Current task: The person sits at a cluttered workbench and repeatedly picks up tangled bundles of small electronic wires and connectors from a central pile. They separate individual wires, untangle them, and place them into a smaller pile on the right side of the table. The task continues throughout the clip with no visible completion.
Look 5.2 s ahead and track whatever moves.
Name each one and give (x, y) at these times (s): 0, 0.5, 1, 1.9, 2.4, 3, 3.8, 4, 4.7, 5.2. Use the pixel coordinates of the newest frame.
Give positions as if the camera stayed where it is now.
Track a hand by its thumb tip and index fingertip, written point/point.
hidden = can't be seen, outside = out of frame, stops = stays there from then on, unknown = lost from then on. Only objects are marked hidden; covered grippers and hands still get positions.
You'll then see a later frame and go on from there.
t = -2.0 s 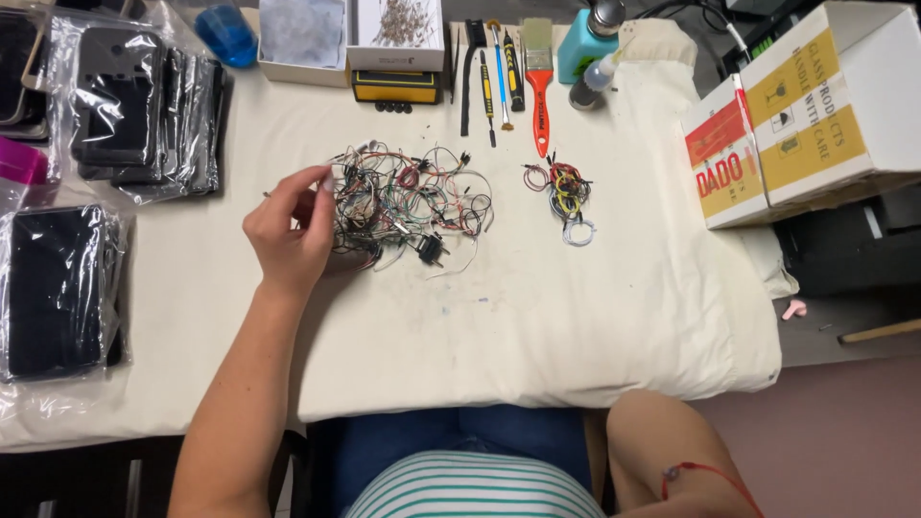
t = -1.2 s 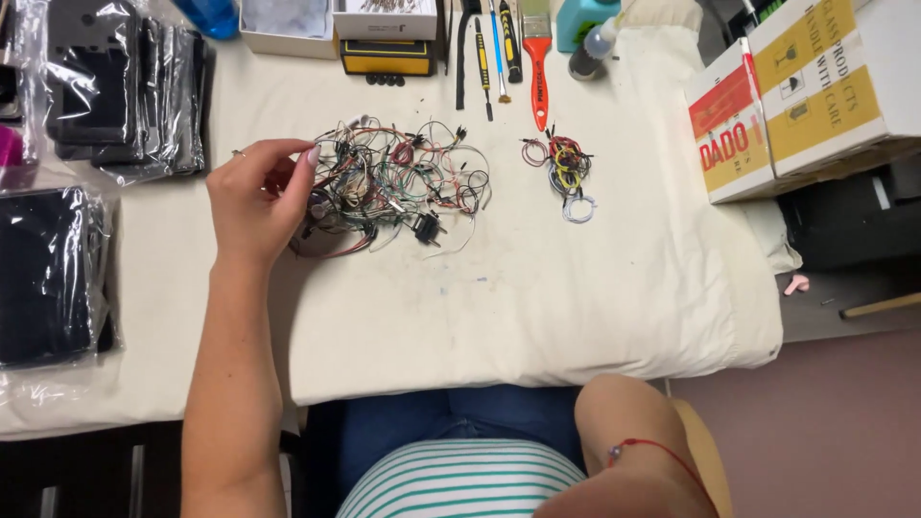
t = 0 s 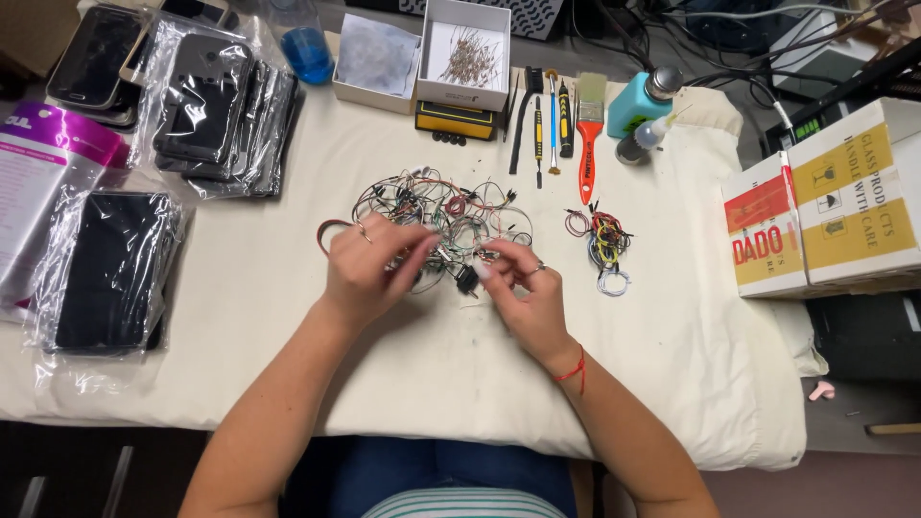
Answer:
thin black jumper wire: (463, 250) (481, 263) (468, 249) (500, 210) (488, 239) (476, 258) (483, 277) (468, 258) (473, 260) (479, 279)
left hand: (432, 234)/(432, 233) (464, 260)/(466, 258) (409, 223)/(412, 217) (405, 211)/(409, 208) (447, 252)/(454, 248) (463, 263)/(472, 260) (478, 304)/(495, 282) (466, 275)/(477, 248) (465, 267)/(473, 251) (470, 293)/(482, 285)
right hand: (483, 269)/(485, 245) (492, 261)/(504, 266) (516, 267)/(529, 276) (562, 224)/(566, 232) (509, 249)/(501, 230) (483, 261)/(478, 244) (487, 260)/(487, 260) (475, 280)/(478, 285) (479, 272)/(476, 269) (487, 270)/(490, 270)

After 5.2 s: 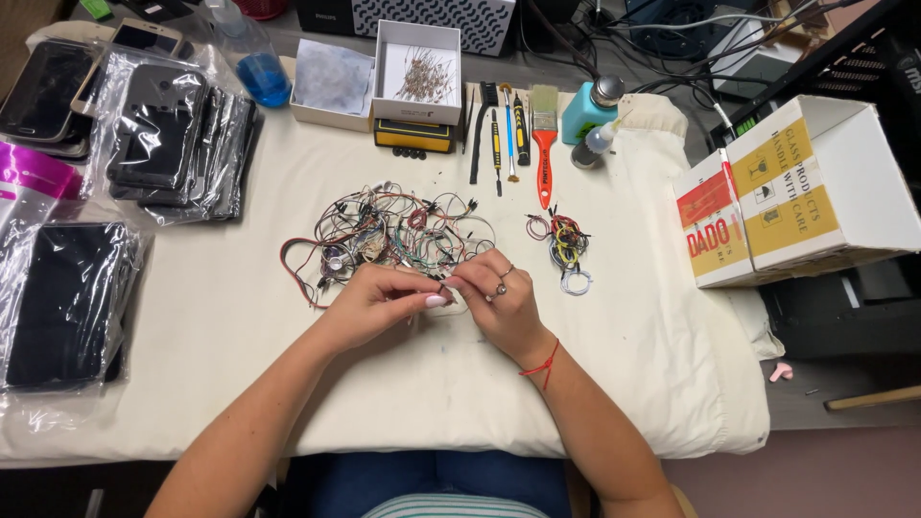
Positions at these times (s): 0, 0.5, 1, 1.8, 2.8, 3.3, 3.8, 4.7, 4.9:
thin black jumper wire: (443, 286) (422, 273) (429, 286) (447, 290) (435, 274) (438, 287) stops
left hand: (436, 301)/(447, 292) (421, 284)/(428, 276) (428, 278)/(433, 267) (438, 305)/(452, 305) (424, 282)/(437, 274) (433, 301)/(446, 296) (435, 300)/(443, 303) (435, 293)/(440, 275) (431, 288)/(435, 273)
right hand: (451, 277)/(453, 276) (429, 294)/(426, 295) (431, 295)/(429, 298) (462, 258)/(452, 272) (444, 280)/(440, 280) (447, 280)/(452, 274) (445, 281)/(452, 276) (444, 272)/(450, 266) (450, 265)/(452, 260)

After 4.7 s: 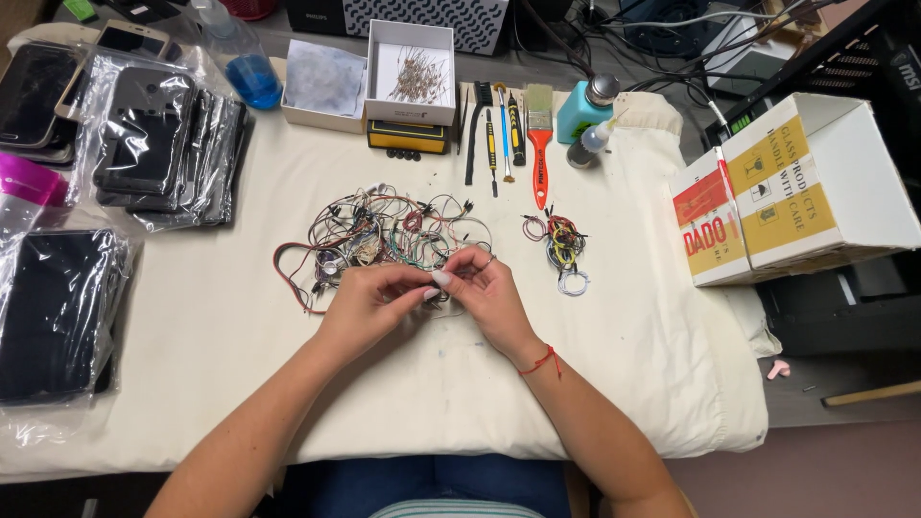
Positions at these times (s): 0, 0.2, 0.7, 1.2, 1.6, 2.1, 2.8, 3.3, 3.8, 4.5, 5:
thin black jumper wire: (439, 291) (438, 285) (430, 272) (426, 274) (429, 277) (428, 276) (428, 275) (428, 270) (428, 271) (432, 271) (435, 281)
left hand: (431, 295)/(436, 277) (427, 290)/(430, 274) (420, 282)/(418, 268) (419, 280)/(416, 265) (424, 284)/(419, 269) (421, 286)/(418, 269) (419, 284)/(416, 266) (420, 276)/(417, 259) (422, 278)/(418, 261) (417, 275)/(409, 266) (423, 297)/(422, 283)
right hand: (440, 273)/(446, 267) (446, 266)/(448, 261) (443, 275)/(435, 263) (435, 284)/(426, 271) (439, 285)/(430, 276) (433, 289)/(430, 275) (445, 273)/(442, 267) (448, 266)/(443, 256) (441, 270)/(435, 257) (449, 267)/(447, 258) (446, 277)/(447, 270)

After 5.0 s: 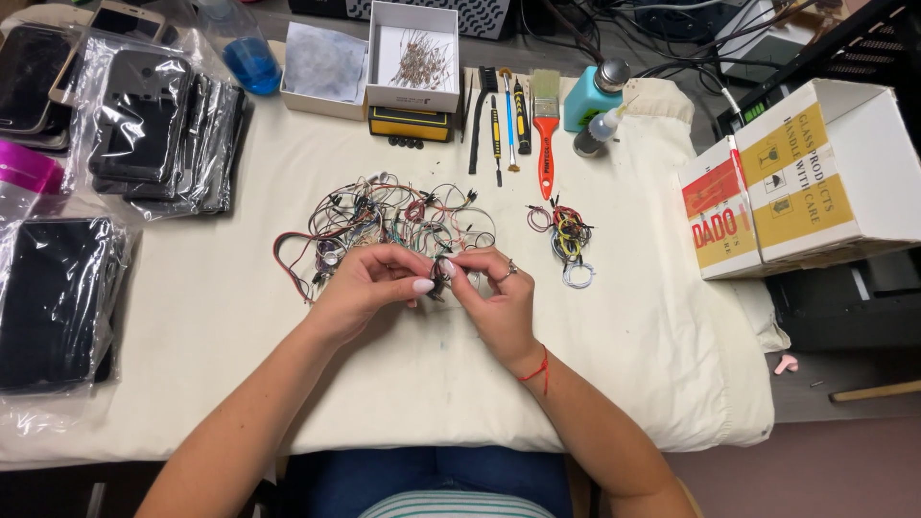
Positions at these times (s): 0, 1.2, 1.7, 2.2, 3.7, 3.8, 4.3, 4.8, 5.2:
thin black jumper wire: (439, 272) (431, 266) (424, 264) (422, 268) (423, 273) (423, 273) (430, 284) stops
left hand: (428, 288)/(426, 274) (422, 263)/(395, 258) (419, 263)/(393, 281) (413, 264)/(391, 290) (413, 270)/(402, 290) (414, 271)/(404, 294) (423, 276)/(422, 273) (425, 279)/(429, 278) (418, 278)/(423, 264)
right hand: (450, 268)/(452, 261) (445, 272)/(447, 265) (441, 273)/(442, 267) (437, 280)/(438, 278) (434, 286)/(435, 287) (434, 287)/(432, 289) (442, 286)/(439, 278) (436, 291)/(435, 280) (432, 287)/(433, 278)

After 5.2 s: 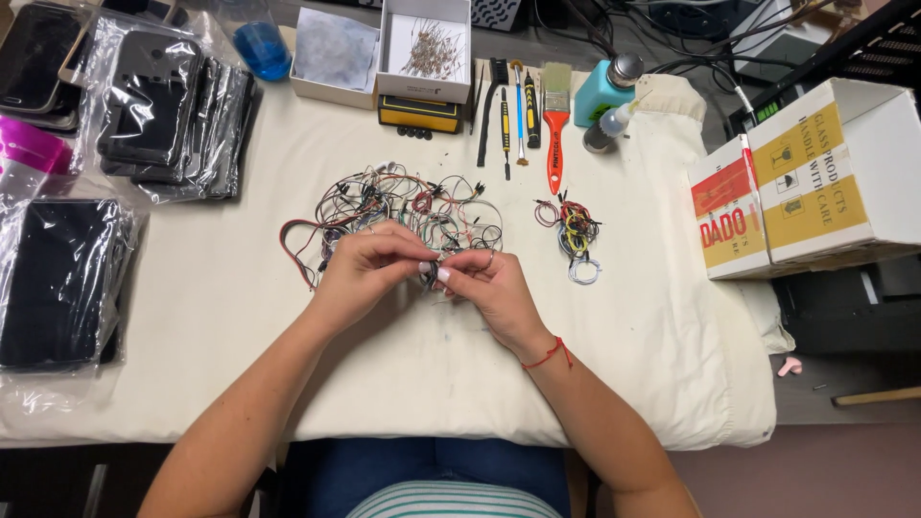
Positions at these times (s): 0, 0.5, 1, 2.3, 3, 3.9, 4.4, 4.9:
thin black jumper wire: (433, 269) (430, 267) (428, 260) (440, 262) (590, 250) (584, 262) stops
left hand: (424, 265)/(430, 251) (422, 265)/(427, 243) (428, 258)/(419, 239) (434, 265)/(434, 246) (435, 266)/(437, 262) (356, 196)/(352, 188) (360, 199)/(355, 186) (407, 240)/(413, 228)
right hand: (438, 276)/(439, 266) (434, 278)/(435, 267) (434, 274)/(435, 255) (446, 263)/(446, 258) (601, 253)/(603, 251) (504, 251)/(484, 242) (473, 261)/(460, 258) (449, 259)/(448, 254)

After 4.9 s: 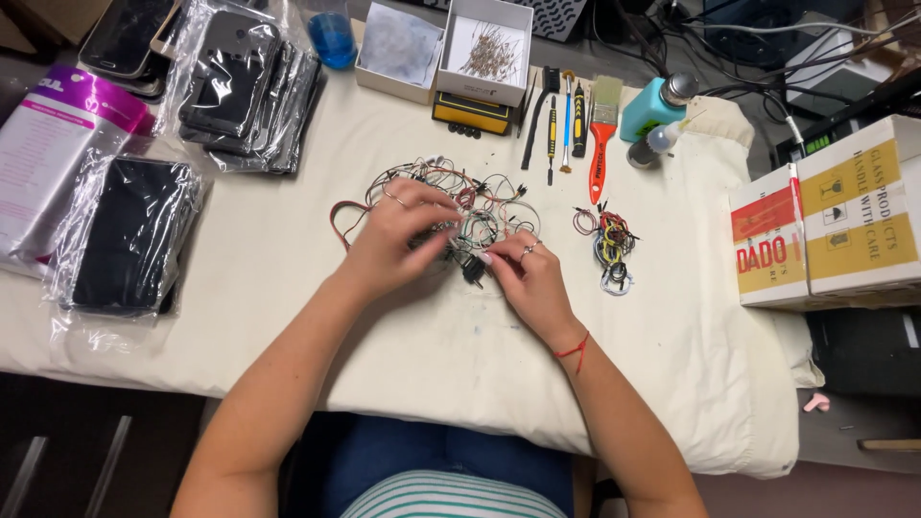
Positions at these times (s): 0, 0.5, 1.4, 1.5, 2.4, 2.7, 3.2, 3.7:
left hand: (453, 232)/(460, 221) (469, 235)/(473, 239) (436, 222)/(454, 223) (433, 227)/(451, 229) (398, 172)/(397, 159) (395, 169)/(395, 157) (443, 212)/(451, 216) (411, 185)/(419, 184)
right hand: (487, 256)/(486, 252) (493, 250)/(494, 246) (512, 234)/(508, 215) (499, 232)/(494, 217) (447, 213)/(449, 213) (463, 205)/(465, 206) (465, 220)/(463, 219) (471, 215)/(470, 216)

